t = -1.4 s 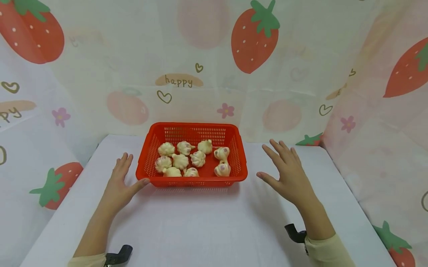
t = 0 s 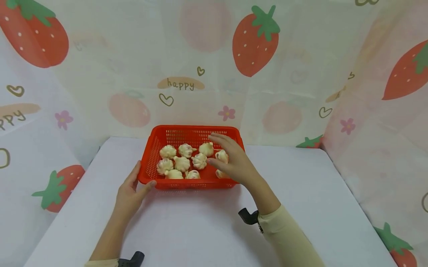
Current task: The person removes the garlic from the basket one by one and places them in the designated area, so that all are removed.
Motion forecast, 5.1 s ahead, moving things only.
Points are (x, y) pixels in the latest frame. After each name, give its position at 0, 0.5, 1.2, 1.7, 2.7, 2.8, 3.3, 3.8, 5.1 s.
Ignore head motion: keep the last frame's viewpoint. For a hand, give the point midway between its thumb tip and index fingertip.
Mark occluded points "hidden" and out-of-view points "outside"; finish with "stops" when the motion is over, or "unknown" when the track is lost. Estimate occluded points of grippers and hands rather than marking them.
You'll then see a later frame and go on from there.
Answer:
white garlic bulb: (175, 175) (175, 175) (175, 175) (175, 175) (173, 175) (174, 174) (173, 175) (174, 173) (209, 168)
right hand: (205, 148) (186, 151) (168, 160) (166, 166) (167, 171) (167, 172) (168, 171) (171, 166) (211, 162)

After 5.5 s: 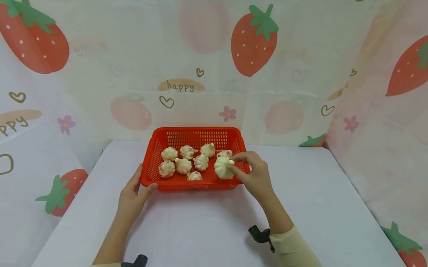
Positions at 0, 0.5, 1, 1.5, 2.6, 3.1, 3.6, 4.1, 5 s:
white garlic bulb: (224, 168) (237, 160) (253, 155) (260, 156) (258, 167) stops
right hand: (226, 161) (240, 155) (255, 150) (262, 151) (259, 160) stops

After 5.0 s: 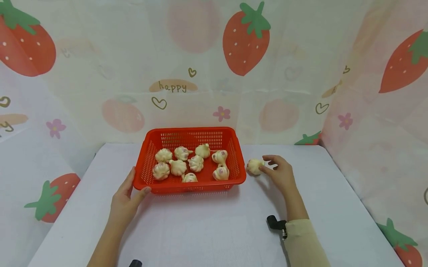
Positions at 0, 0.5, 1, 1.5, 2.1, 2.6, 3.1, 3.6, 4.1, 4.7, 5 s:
right hand: (256, 160) (251, 153) (223, 152) (187, 149) (169, 149) (170, 156) (170, 160) (171, 162) (171, 160) (175, 159) (181, 161)

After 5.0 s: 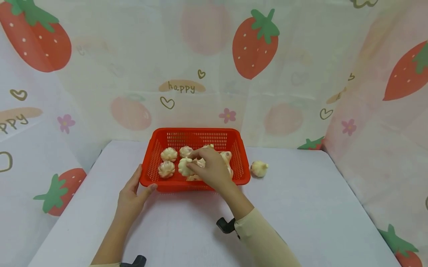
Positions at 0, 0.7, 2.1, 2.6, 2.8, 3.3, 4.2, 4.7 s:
white garlic bulb: (187, 167) (205, 169) (243, 161) (259, 156) (266, 155) (276, 155) (278, 160) (276, 166)
right hand: (187, 160) (207, 164) (246, 156) (262, 150) (268, 150) (278, 151) (279, 156) (275, 161)

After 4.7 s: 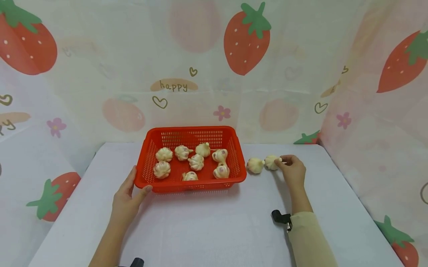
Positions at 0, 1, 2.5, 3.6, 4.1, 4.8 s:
right hand: (271, 157) (272, 155) (275, 153) (253, 150) (229, 154) (203, 156)

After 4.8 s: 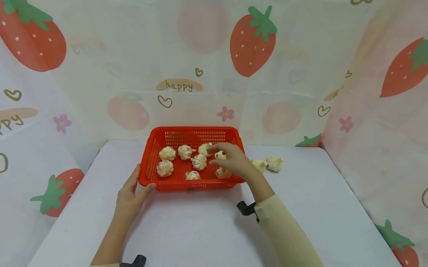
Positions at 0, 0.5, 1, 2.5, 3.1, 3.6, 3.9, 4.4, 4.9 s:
purple-streaked garlic bulb: (193, 177) (193, 177) (193, 177) (177, 176) (168, 177) (163, 177) stops
right hand: (206, 156) (200, 164) (198, 170) (184, 175) (174, 175) (170, 175) (167, 174) (170, 172) (170, 165)

